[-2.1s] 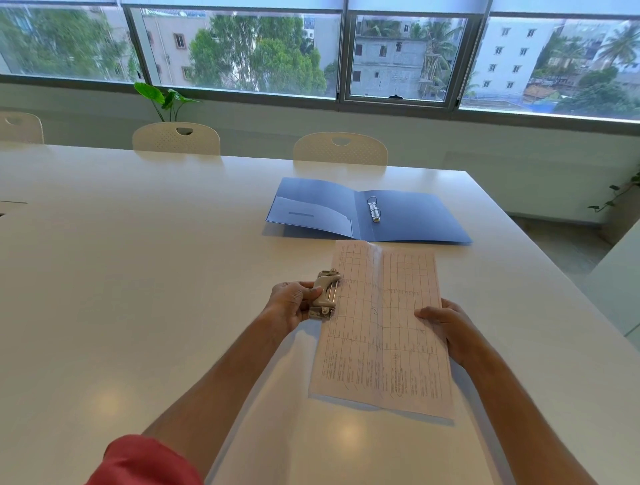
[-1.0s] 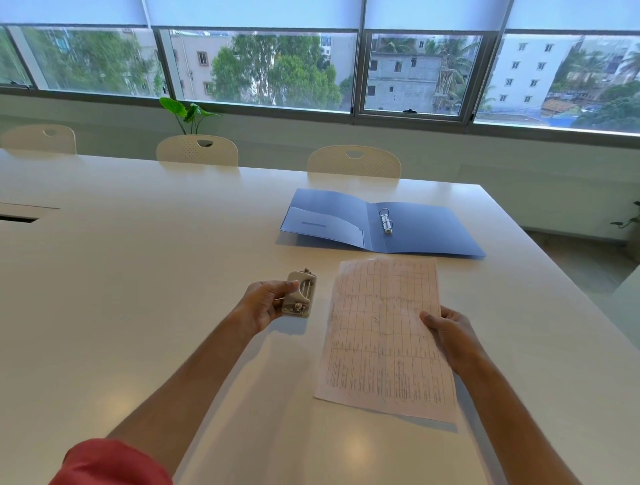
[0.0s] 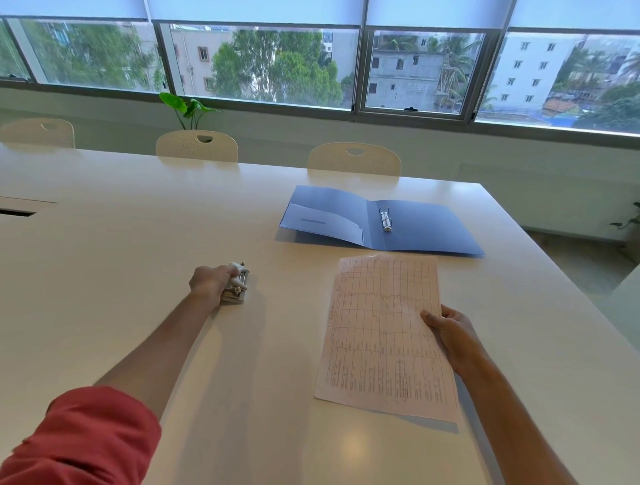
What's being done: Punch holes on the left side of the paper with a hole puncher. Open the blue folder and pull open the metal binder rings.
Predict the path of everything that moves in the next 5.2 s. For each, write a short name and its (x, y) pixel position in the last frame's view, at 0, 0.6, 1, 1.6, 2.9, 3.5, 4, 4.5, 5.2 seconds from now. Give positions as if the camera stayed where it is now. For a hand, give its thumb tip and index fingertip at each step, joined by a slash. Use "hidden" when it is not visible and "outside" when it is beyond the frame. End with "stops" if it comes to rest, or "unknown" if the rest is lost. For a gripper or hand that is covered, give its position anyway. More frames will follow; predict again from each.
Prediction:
stack of printed paper sheets: (386, 331) (392, 331) (426, 343) (525, 372) (549, 364) stops
blue ring binder folder: (376, 223) (376, 223) (376, 223) (376, 223) (376, 223) (377, 223) (375, 223) (378, 233) (360, 320)
left hand: (242, 274)/(232, 279) (310, 278)/(299, 266) (377, 320)/(382, 317) (488, 342)/(473, 327) (359, 237)/(358, 240) (291, 213)/(278, 224) (292, 220)/(289, 216) (276, 220)/(272, 213) (193, 320)/(206, 305)
right hand: (422, 313)/(415, 309) (431, 317)/(422, 312) (474, 329)/(463, 324) (583, 358)/(583, 357) (490, 265)/(508, 264) (475, 237)/(483, 245) (472, 245)/(476, 241) (499, 243)/(500, 238) (524, 355)/(522, 343)

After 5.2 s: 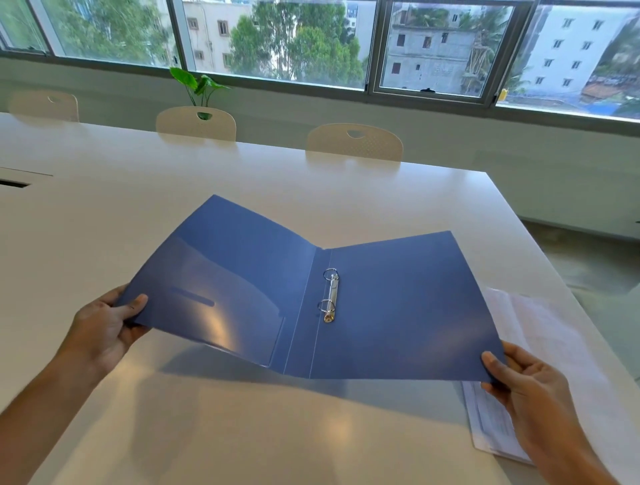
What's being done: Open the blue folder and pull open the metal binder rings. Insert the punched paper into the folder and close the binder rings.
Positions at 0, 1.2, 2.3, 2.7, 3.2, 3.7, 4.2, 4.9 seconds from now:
stack of printed paper sheets: (545, 345) (545, 345) (545, 345) (545, 345) (545, 345) (545, 345) (545, 345) (531, 396)
blue ring binder folder: (312, 308) (313, 326) (313, 324) (313, 323) (316, 314) stops
left hand: (146, 298)/(155, 283) (320, 320)/(326, 315) (318, 320)/(323, 319) (313, 321)/(318, 323) (321, 322)/(322, 315) (341, 309)/(346, 301) (481, 304)/(470, 283) (493, 330)/(469, 311)
right hand: (477, 356)/(478, 344) (324, 327)/(322, 316) (341, 327)/(337, 327) (338, 332)/(339, 327) (342, 326)/(341, 328) (421, 328)/(421, 314) (566, 400)/(595, 386) (587, 412)/outside

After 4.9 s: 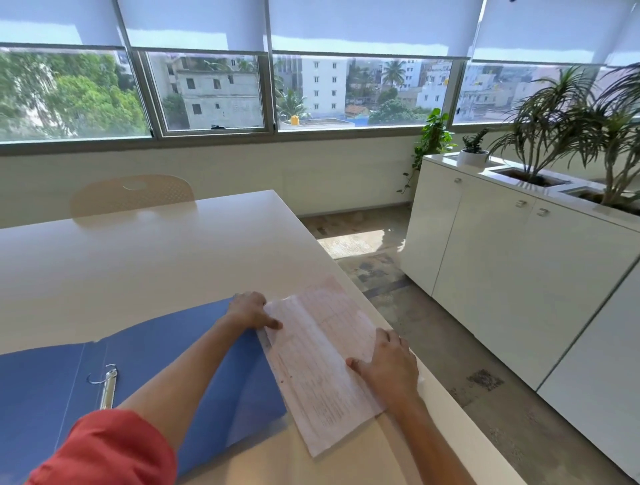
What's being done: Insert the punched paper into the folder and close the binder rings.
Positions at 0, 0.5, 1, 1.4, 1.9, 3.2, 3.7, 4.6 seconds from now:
stack of printed paper sheets: (330, 360) (330, 353) (343, 304) (337, 284) (334, 271) (329, 280) (282, 275) (314, 291)
left hand: (283, 324)/(260, 318) (287, 291)/(283, 282) (300, 251)/(292, 231) (281, 279)/(299, 279) (292, 277)/(295, 275) (299, 295)/(302, 285) (283, 292)/(280, 284) (233, 275)/(237, 264)
right hand: (346, 353)/(380, 324) (351, 351)/(384, 323) (379, 292)/(378, 279) (369, 284)/(372, 268) (363, 278)/(371, 269) (354, 293)/(356, 283) (360, 317)/(344, 297) (372, 296)/(369, 284)

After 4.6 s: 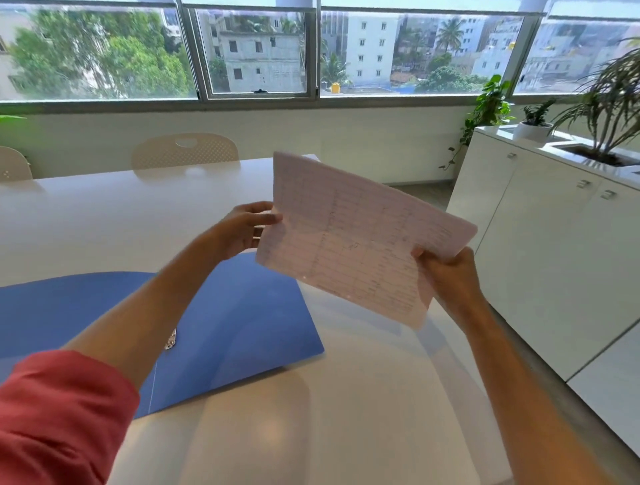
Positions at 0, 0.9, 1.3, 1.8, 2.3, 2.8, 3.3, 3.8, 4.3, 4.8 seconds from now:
stack of printed paper sheets: (360, 240) (375, 243) (372, 246) (351, 256) (325, 264) (318, 264) (275, 259) (235, 282) (221, 284) (226, 295)
left hand: (285, 219)/(287, 212) (316, 224)/(318, 223) (316, 240)/(313, 236) (298, 234)/(298, 225) (272, 233)/(275, 224) (232, 225)/(227, 232) (196, 260)/(218, 262) (166, 281)/(172, 284) (164, 307)/(169, 312) (164, 317)/(170, 322)
right hand: (415, 250)/(413, 239) (420, 256)/(429, 246) (416, 262)/(427, 251) (430, 243)/(439, 223) (346, 237)/(349, 220) (338, 233)/(345, 239) (305, 236)/(300, 240) (260, 258)/(257, 257) (240, 259)/(233, 257) (242, 267)/(236, 265)

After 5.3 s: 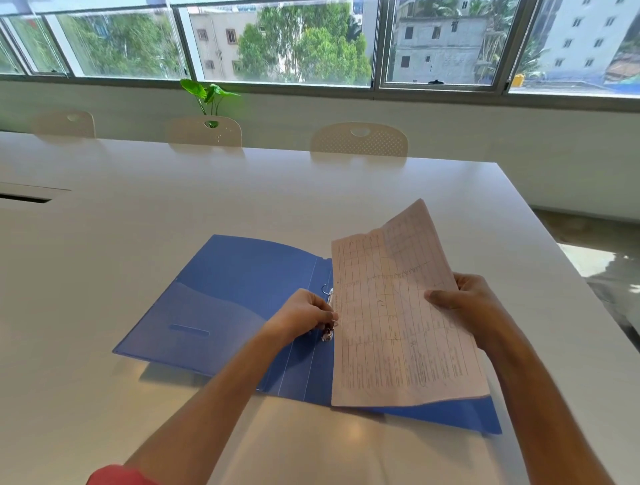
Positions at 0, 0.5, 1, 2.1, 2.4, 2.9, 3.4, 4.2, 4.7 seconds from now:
stack of printed paper sheets: (398, 313) (398, 316) (399, 320) (398, 316) (399, 319) (398, 319) (402, 326) (398, 339) (396, 338)
left hand: (334, 314)/(334, 320) (325, 288)/(320, 283) (338, 281)/(341, 285) (335, 285)/(342, 287) (332, 285)/(339, 288) (332, 286)/(340, 289) (335, 287)/(343, 279) (340, 300)/(341, 281) (323, 295)/(325, 289)
right hand: (426, 293)/(419, 288) (426, 295)/(418, 290) (430, 297)/(421, 291) (425, 293)/(415, 286) (425, 295)/(416, 289) (426, 295)/(418, 291) (429, 299)/(424, 298) (435, 317)/(435, 321) (436, 323)/(447, 329)

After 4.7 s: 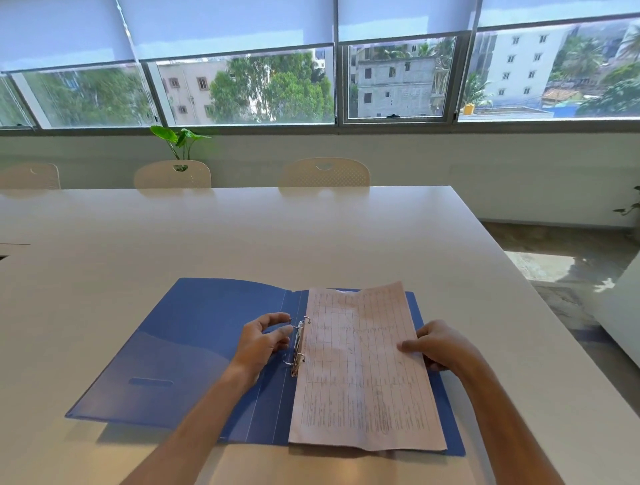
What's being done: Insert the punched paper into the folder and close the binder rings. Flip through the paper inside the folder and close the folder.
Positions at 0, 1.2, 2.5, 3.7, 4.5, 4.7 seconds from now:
stack of printed paper sheets: (363, 365) (354, 368) (354, 368) (367, 384) (348, 373) (338, 371)
left hand: (289, 329)/(291, 322) (286, 355)/(288, 363) (287, 339)/(290, 341) (377, 328)/(378, 332) (211, 334)/(211, 339) (172, 346)/(171, 352)
right hand: (399, 346)/(411, 350) (301, 354)/(301, 365) (371, 334)/(375, 318) (396, 332)/(396, 321) (409, 369)/(418, 373) (409, 367)/(416, 373)

